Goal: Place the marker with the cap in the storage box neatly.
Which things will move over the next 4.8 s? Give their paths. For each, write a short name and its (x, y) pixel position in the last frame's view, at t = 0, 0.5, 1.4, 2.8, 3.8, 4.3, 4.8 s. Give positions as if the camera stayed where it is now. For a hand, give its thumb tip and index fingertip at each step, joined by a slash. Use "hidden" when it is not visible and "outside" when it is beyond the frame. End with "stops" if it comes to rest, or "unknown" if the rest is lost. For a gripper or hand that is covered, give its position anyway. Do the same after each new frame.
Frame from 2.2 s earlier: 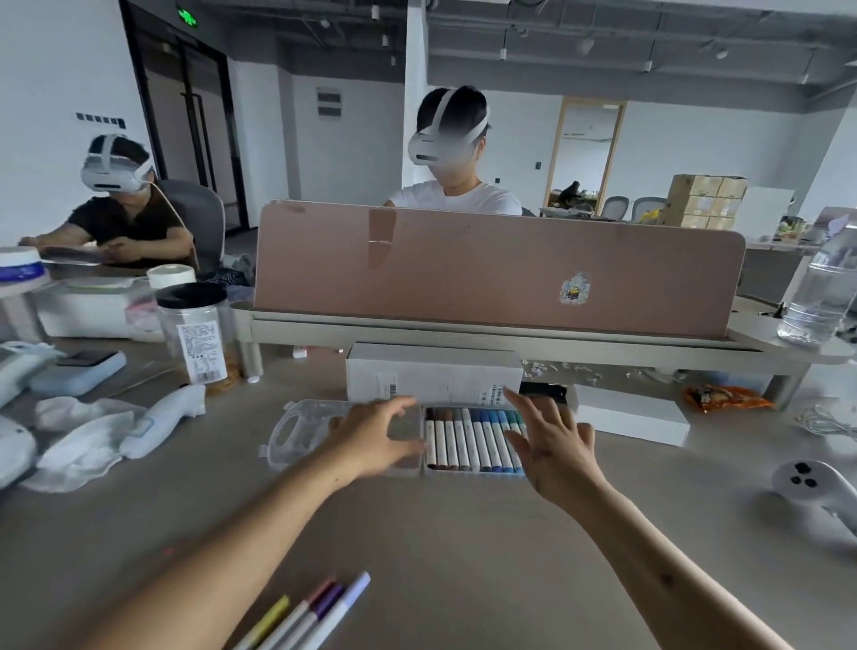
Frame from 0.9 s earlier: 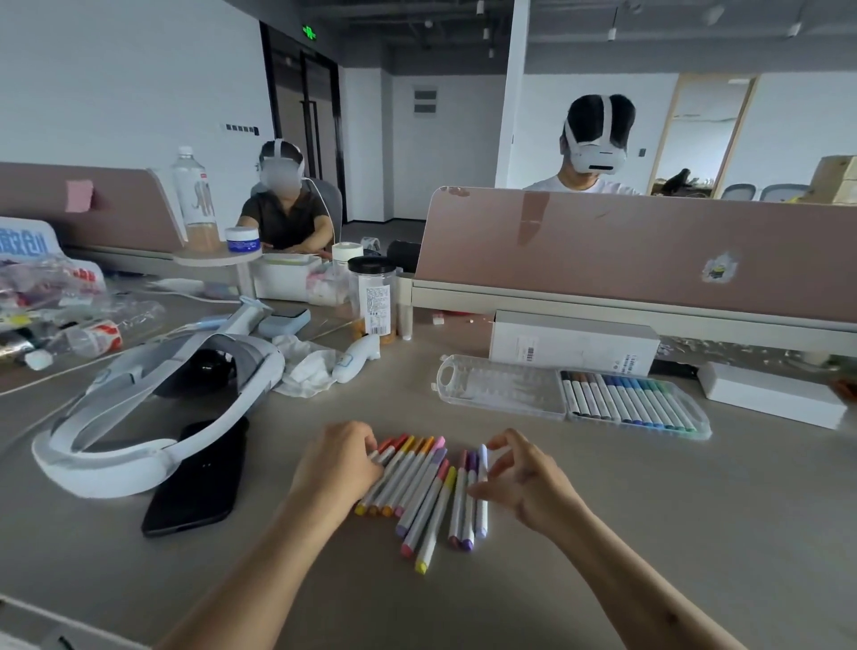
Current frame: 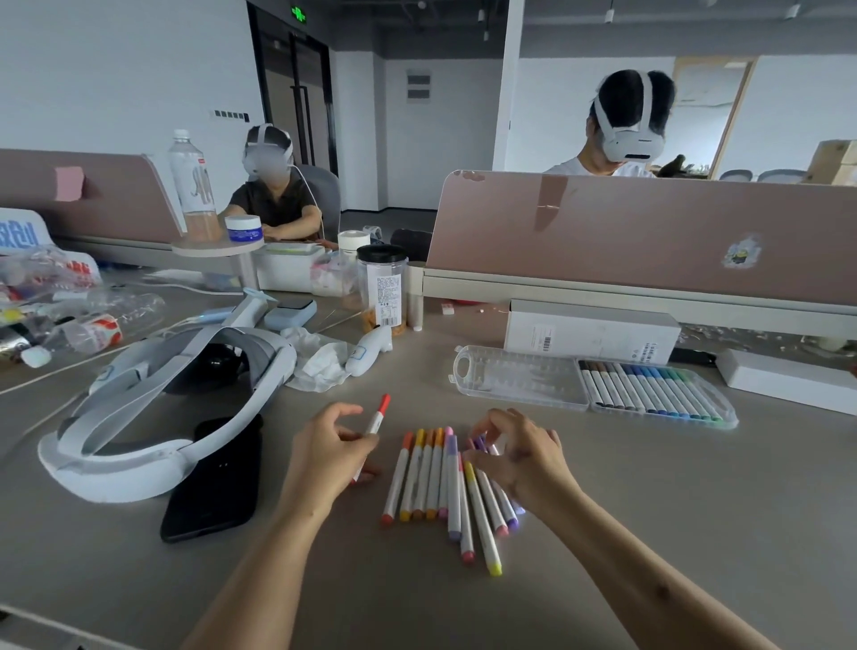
white marker with red cap: (371, 434) (369, 437) (336, 414) (458, 358) (480, 365) stops
white marker with red-orange cap: (398, 478) (398, 478) (392, 454) (507, 356) (521, 359) (519, 362) (508, 363)
left hand: (374, 434)/(366, 406) (370, 432)/(360, 406) (338, 411)/(329, 398) (464, 358)/(460, 327) (492, 358)/(485, 353) (482, 360)/(482, 356) (478, 365)/(482, 352)
right hand: (460, 448)/(476, 440) (418, 453)/(428, 442) (393, 457)/(394, 455) (502, 354)/(512, 343) (515, 352)/(528, 342) (513, 356)/(524, 345) (503, 358)/(513, 345)

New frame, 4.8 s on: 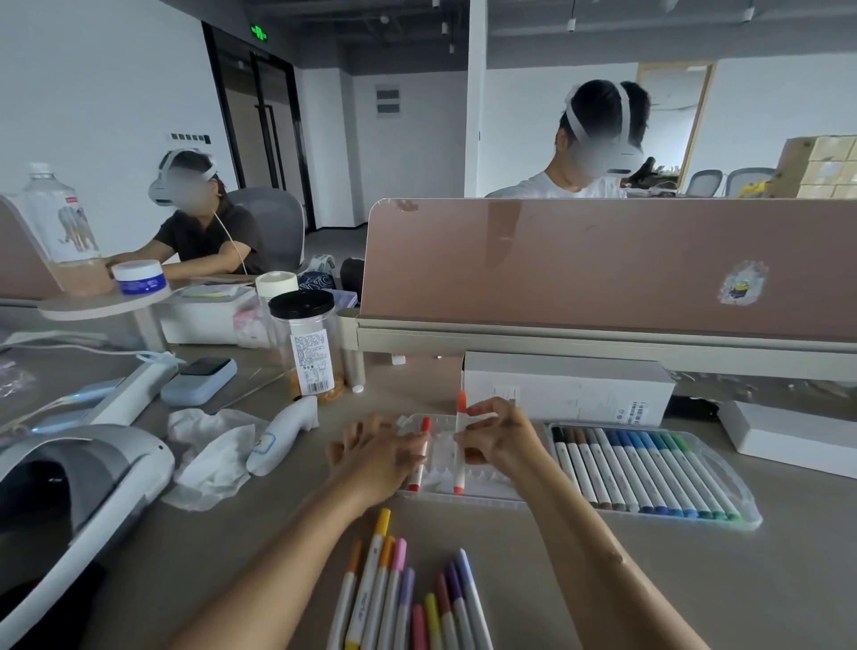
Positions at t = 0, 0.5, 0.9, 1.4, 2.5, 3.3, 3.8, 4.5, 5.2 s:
white marker with red-orange cap: (461, 444) (432, 452) (429, 457) stops
white marker with brown-orange cap: (344, 598) (344, 598) (344, 598) (344, 598) (342, 606) (329, 584) (325, 589) (322, 589) (327, 576)
white marker with orange cap: (378, 594) (378, 594) (378, 594) (378, 594) (378, 594) (378, 594) (378, 594) (401, 600) (412, 569)
left hand: (421, 449)/(429, 427) (331, 477)/(318, 432) (321, 487)/(323, 455) (337, 493)/(349, 480) (343, 629)/(357, 594) (323, 609)/(327, 609) (315, 584)/(316, 572) (310, 591)/(318, 542) (316, 577)/(322, 529)
right hand: (453, 438)/(467, 418) (425, 446)/(442, 427) (422, 458)/(430, 442) (427, 462)/(426, 436) outside/(442, 639) outside/(447, 628) (436, 634)/(441, 602) (361, 599)/(383, 582) (376, 561)/(383, 547)

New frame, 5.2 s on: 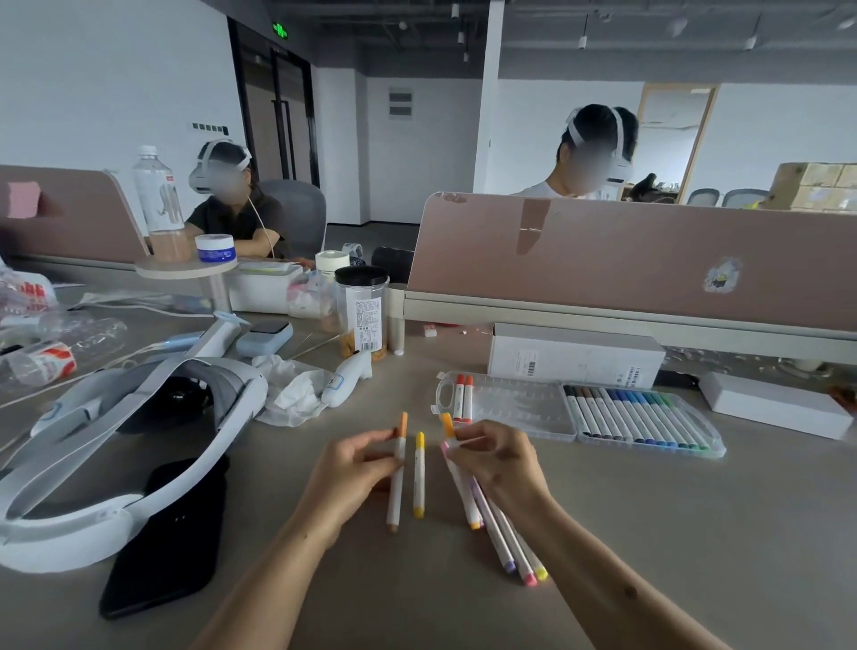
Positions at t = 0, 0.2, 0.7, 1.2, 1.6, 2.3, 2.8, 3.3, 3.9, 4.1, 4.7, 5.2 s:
white marker with brown-orange cap: (398, 472) (419, 431) (469, 393) (478, 392) (475, 397) stops
white marker with orange cap: (461, 472) (495, 426) (524, 390) (522, 389) (523, 387) (519, 393) (491, 393) (486, 400) stops
white marker with lemon yellow cap: (525, 547) (525, 547) (525, 547) (525, 547) (525, 547) (525, 547) (525, 547) (525, 547) (525, 547) (525, 547) (525, 547) (501, 516)
left hand: (398, 462)/(400, 432) (423, 431)/(412, 376) (475, 393)/(479, 368) (478, 391)/(481, 373) (488, 387)/(482, 375) (484, 395)/(477, 384) (454, 375)/(454, 348) (416, 395)/(420, 379) (418, 419)/(419, 407) (425, 430)/(424, 420) (434, 470)/(426, 458) (423, 463)/(427, 454)
right hand: (444, 451)/(449, 442) (485, 413)/(492, 400) (517, 375)/(525, 368) (516, 373)/(523, 366) (518, 372)/(524, 366) (514, 379)/(520, 369) (489, 386)/(499, 372) (480, 395)/(483, 390) (488, 401)/(484, 385) (498, 392)/(488, 375) (498, 495)/(504, 487) (488, 500)/(494, 484)

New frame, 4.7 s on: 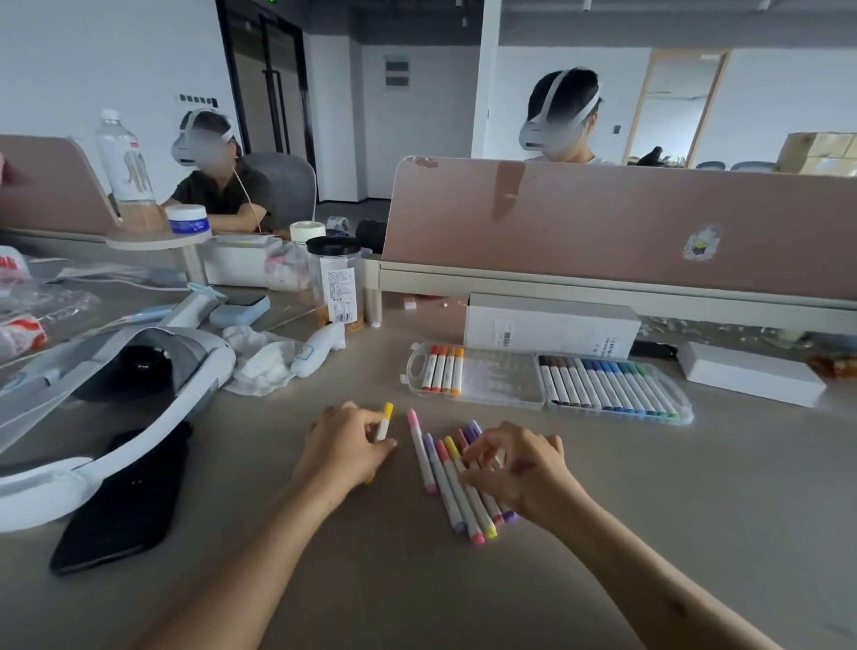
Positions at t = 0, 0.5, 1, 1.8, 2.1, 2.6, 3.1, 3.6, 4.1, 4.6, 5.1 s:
white marker with golden yellow cap: (380, 433) (376, 431) (408, 410) (463, 361) (465, 368) (466, 373) (467, 373) (458, 371) stops
white marker with lemon yellow cap: (470, 487) (466, 482) (502, 433) (511, 362) (509, 365) (510, 361) (511, 363) (481, 371) stops
left hand: (397, 436)/(389, 425) (384, 430)/(389, 421) (412, 400)/(416, 391) (471, 358)/(472, 337) (477, 366)/(474, 349) (486, 371)/(479, 357) (481, 369)/(473, 356) (424, 345)/(418, 316) (403, 369)/(407, 353) (400, 378)/(406, 364) (409, 376)/(416, 373)
right hand: (455, 459)/(463, 452) (446, 464)/(455, 449) (484, 422)/(491, 413) (507, 352)/(514, 339) (506, 352)/(511, 343) (508, 351)/(514, 341) (508, 354)/(515, 343) (474, 363)/(492, 342) (472, 371)/(480, 359) (471, 372)/(477, 362) (474, 366)/(477, 351)

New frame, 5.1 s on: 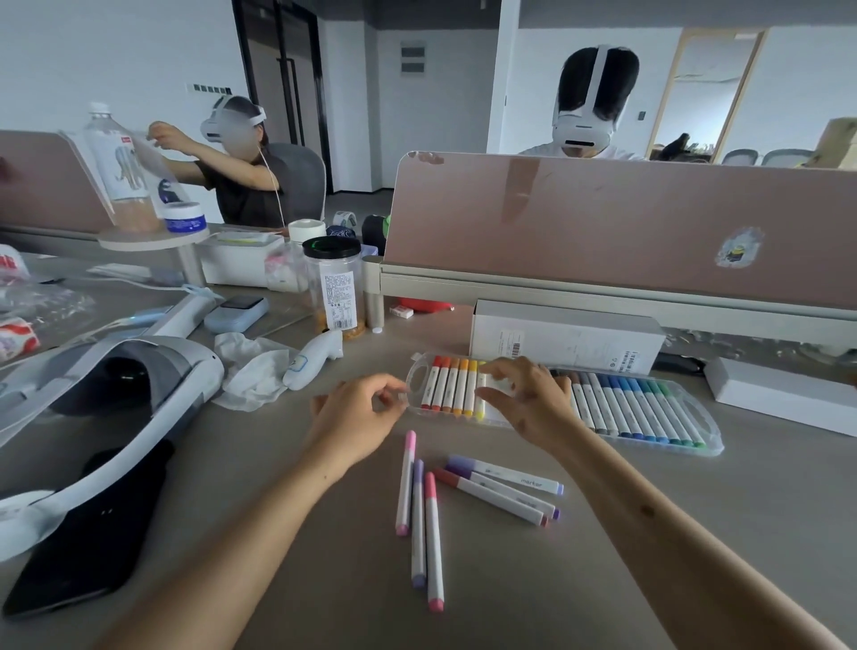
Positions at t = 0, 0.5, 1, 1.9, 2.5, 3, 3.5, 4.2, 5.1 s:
white marker with pink cap: (406, 482) (405, 482) (386, 488) (392, 471) (398, 469) (410, 478) stops
white marker with lavender cap: (418, 523) (418, 523) (418, 523) (418, 523) (404, 480) (407, 496) (398, 511) stops
white marker with coral pink cap: (434, 540) (434, 540) (434, 540) (434, 540) (405, 513) (414, 482) (420, 415) (449, 371) (493, 382)
white marker with dusty rose cap: (491, 497) (491, 497) (480, 495) (494, 473) (526, 470) (536, 446) (515, 379) (491, 387) hidden
left hand: (405, 397)/(411, 395) (409, 481)/(404, 469) (386, 490)/(403, 459) (407, 476)/(406, 459) (436, 503)/(424, 492) (443, 461)/(436, 469) (438, 390)/(435, 401) (458, 355)/(460, 326) (503, 381)/(503, 350)
right hand: (477, 386)/(481, 368) (432, 512)/(456, 490) (438, 519)/(458, 484) (484, 470)/(495, 476) (510, 448)/(517, 452) (529, 424)/(532, 422) (508, 366)/(516, 360) (488, 380)/(496, 373) (536, 354)/(536, 347)

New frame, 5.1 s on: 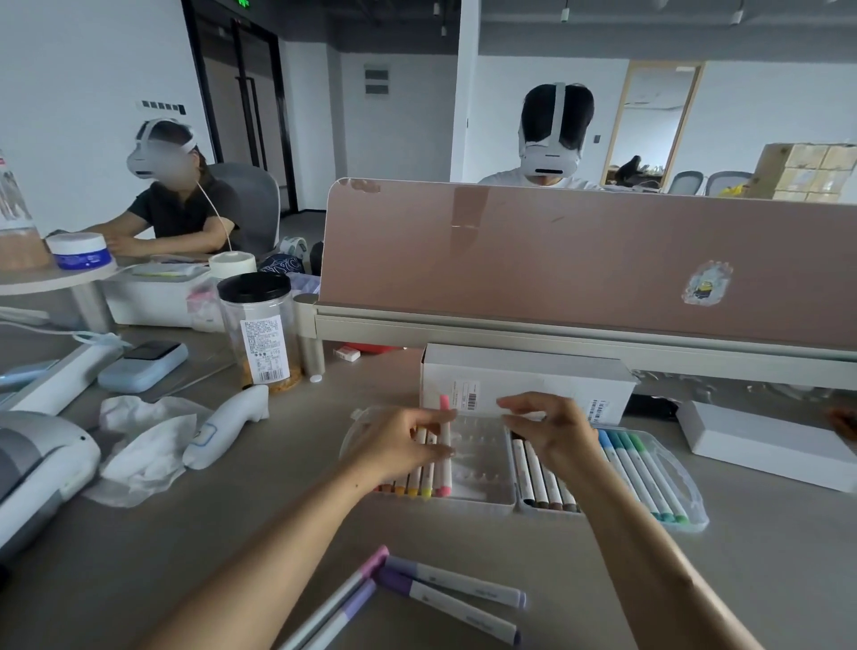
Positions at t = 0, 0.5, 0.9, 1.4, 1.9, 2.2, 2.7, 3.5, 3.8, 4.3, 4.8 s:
white marker with pink cap: (335, 599) (335, 599) (335, 599) (335, 599) (335, 599) (319, 628) (324, 575) (449, 445) (466, 449) (467, 457) (465, 458)
white marker with coral pink cap: (445, 446) (455, 456) (453, 458) (453, 470) stops
white marker with dark purple cap: (449, 606) (449, 606) (449, 606) (449, 606) (449, 606) (434, 608) (455, 563) (536, 462) (540, 458) (539, 450) (508, 448)
left hand: (455, 448)/(455, 407) (470, 455)/(465, 407) (473, 464)/(460, 427) (429, 446)/(432, 409) (347, 569)/(340, 562) (355, 614)/(365, 585) (324, 578)/(327, 577) (447, 443)/(460, 414) (475, 452)/(478, 415) (472, 455)/(472, 424) (469, 453)/(470, 428)
right hand: (491, 414)/(492, 405) (503, 420)/(497, 405) (501, 424)/(497, 415) (480, 466)/(478, 455) (412, 604)/(429, 588) (416, 602)/(432, 579) (441, 571)/(456, 572) (528, 446)/(534, 441) (534, 443)/(537, 438) (529, 428)/(535, 426) (500, 444)/(507, 426)

